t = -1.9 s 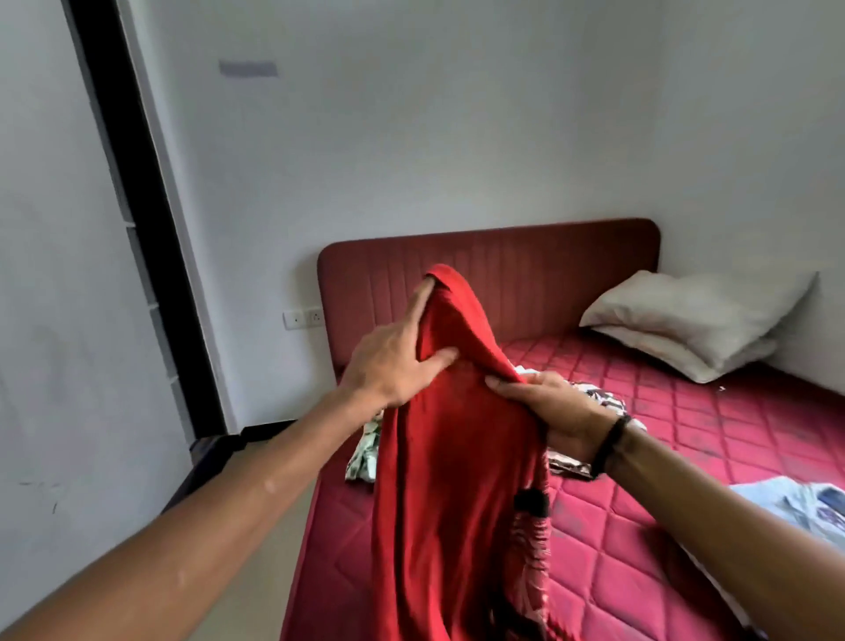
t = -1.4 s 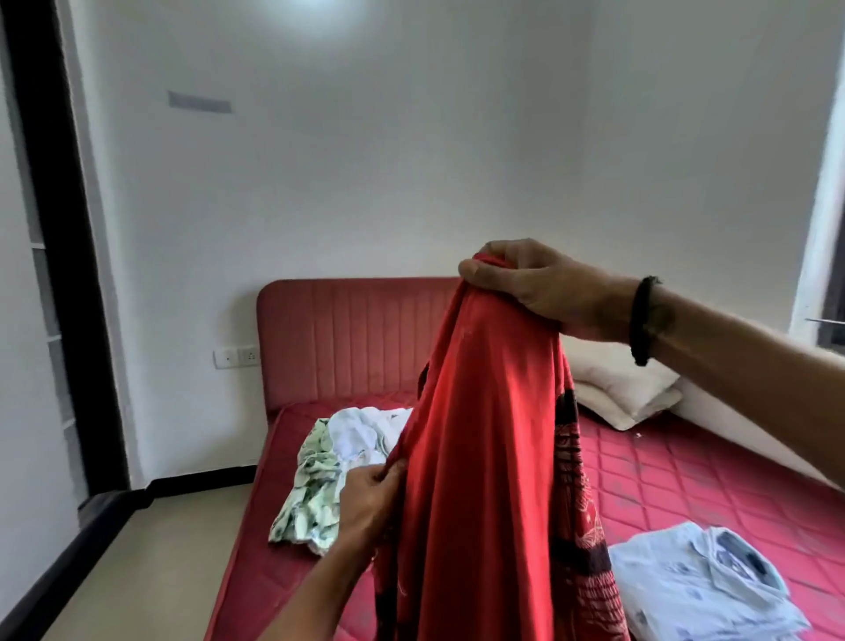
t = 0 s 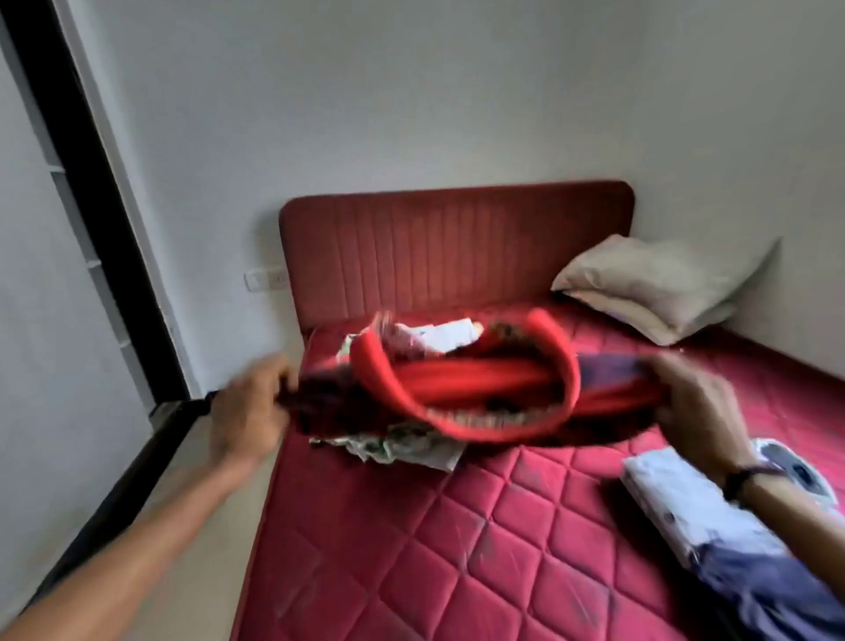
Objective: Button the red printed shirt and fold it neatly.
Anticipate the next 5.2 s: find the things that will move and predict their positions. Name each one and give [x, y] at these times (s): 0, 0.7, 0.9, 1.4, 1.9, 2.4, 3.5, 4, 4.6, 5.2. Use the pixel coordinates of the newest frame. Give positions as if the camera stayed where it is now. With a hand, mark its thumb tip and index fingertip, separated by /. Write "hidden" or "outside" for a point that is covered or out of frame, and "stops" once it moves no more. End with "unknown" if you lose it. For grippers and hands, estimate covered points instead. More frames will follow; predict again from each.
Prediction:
red printed shirt: [473, 390] [448, 492] [451, 510] [458, 512] [463, 514] [457, 513] [456, 512] [456, 511] [455, 510] [454, 523]
left hand: [274, 409]/[290, 387] [372, 622]/[349, 567] outside/[417, 623] outside outside [441, 639]/outside outside outside outside/[448, 625] outside
right hand: [660, 414]/[638, 367] [488, 628]/[478, 567] outside/[471, 640] outside outside outside outside outside [453, 635]/[461, 640] outside

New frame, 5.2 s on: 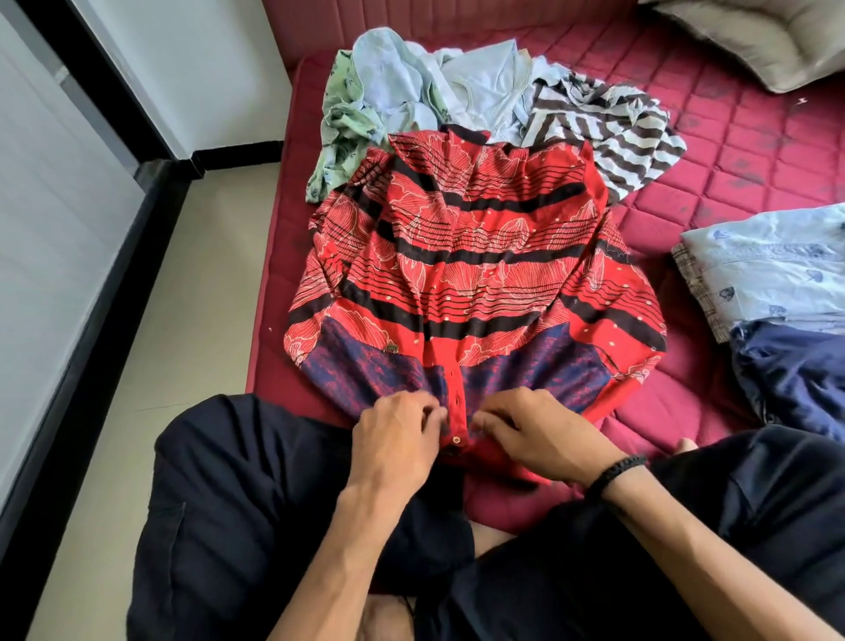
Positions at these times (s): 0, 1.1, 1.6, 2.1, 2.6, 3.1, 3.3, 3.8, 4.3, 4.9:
left hand: [446, 404]/[437, 406] [445, 407]/[449, 409] [457, 394]/[458, 398] [448, 401]/[456, 399] [464, 402]/[459, 397] [458, 403]/[458, 397] [452, 393]/[451, 399] [467, 372]/[463, 364] [442, 377]/[443, 377] [438, 380]/[439, 371]
right hand: [480, 417]/[487, 433] [455, 403]/[452, 394] [462, 402]/[466, 412] [465, 402]/[461, 409] [467, 393]/[469, 390] [466, 398]/[477, 383] [465, 400]/[467, 390] [467, 375]/[470, 370] [466, 378]/[459, 370] [458, 384]/[447, 371]

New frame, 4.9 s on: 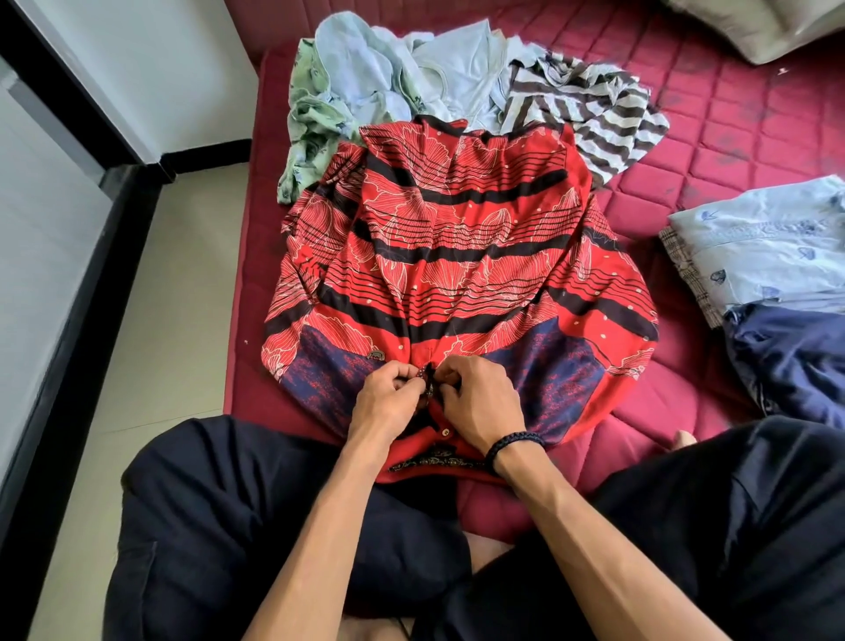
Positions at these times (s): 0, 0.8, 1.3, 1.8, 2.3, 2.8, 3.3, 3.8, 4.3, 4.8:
left hand: [425, 386]/[426, 376] [424, 376]/[430, 386] [418, 380]/[427, 382] [413, 384]/[422, 376] [422, 383]/[428, 375] [426, 384]/[429, 376] [429, 376]/[431, 374] [423, 379]/[428, 376] [441, 382]/[429, 383] [424, 374]/[434, 378]
right hand: [446, 389]/[434, 375] [433, 386]/[432, 376] [444, 387]/[432, 395] [437, 384]/[430, 395] [438, 382]/[426, 390] [442, 381]/[441, 390] [446, 380]/[441, 388] [443, 379]/[440, 387] [436, 371]/[438, 392] [439, 366]/[443, 376]

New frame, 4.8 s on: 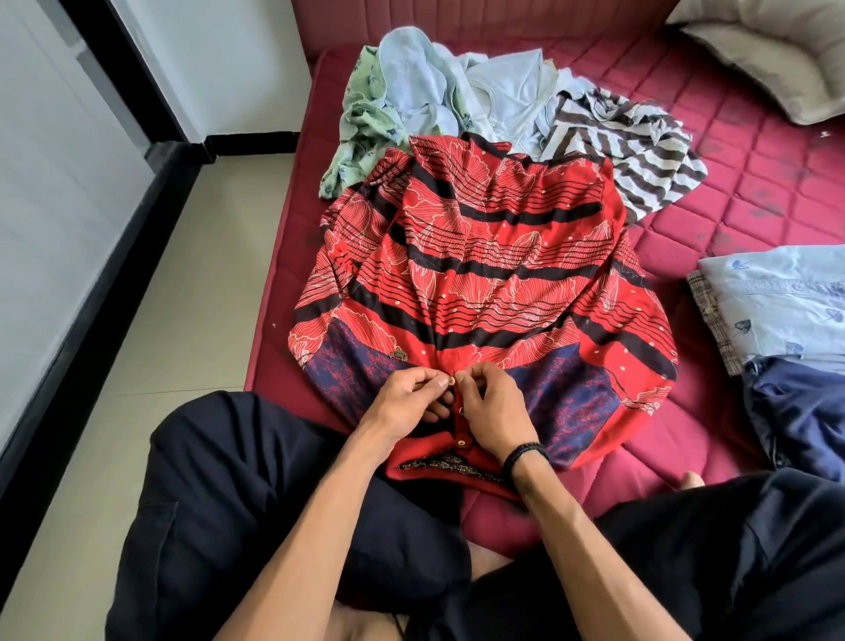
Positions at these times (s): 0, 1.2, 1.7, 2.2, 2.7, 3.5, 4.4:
red printed shirt: [485, 296] [500, 238] outside outside outside outside outside
left hand: [445, 380]/[453, 386] [503, 311]/[493, 299] outside unknown
right hand: [460, 375]/[462, 385] outside/[358, 7] unknown

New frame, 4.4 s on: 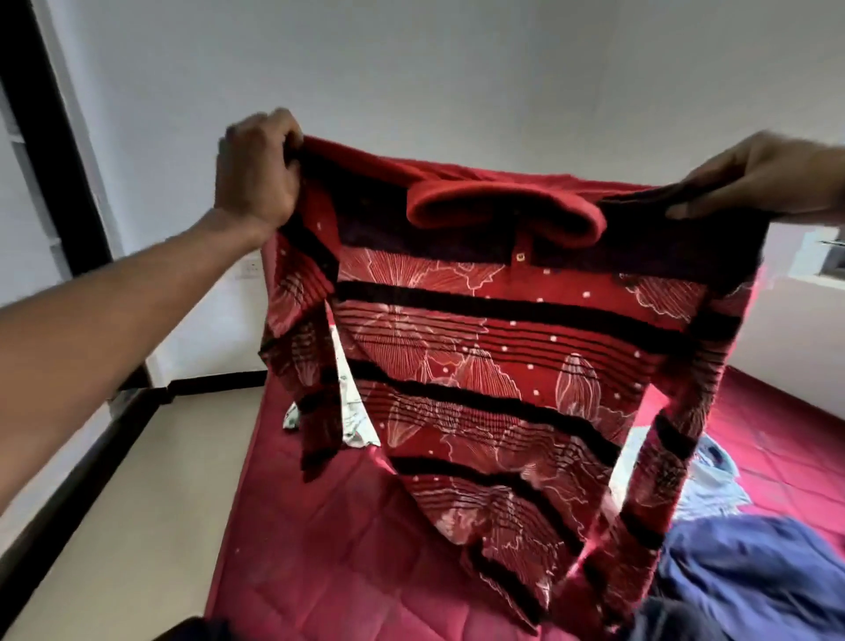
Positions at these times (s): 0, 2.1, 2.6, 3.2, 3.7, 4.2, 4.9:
red printed shirt: [495, 363] [700, 286] [554, 373] [428, 498] [417, 520] [432, 522] [431, 519]
right hand: [700, 222]/[663, 218] outside [512, 438]/[514, 436] [276, 607]/[282, 602] [306, 576]/[308, 600] [664, 554]/[648, 547] [636, 546]/[646, 547]

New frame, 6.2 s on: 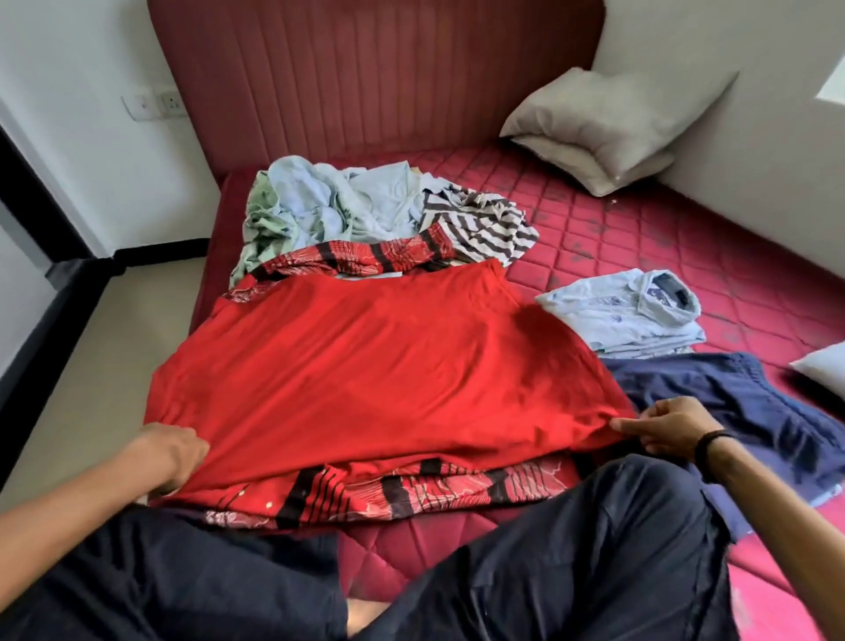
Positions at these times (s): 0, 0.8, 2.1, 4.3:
red printed shirt: [389, 383] [386, 379] [372, 381] [370, 419]
left hand: [183, 471]/[195, 466] [166, 507]/[202, 477] [158, 483]/[164, 508] [153, 424]/[150, 417]
right hand: [611, 428]/[651, 427] [574, 453]/[564, 424] [599, 442]/[591, 432] [547, 356]/[543, 356]

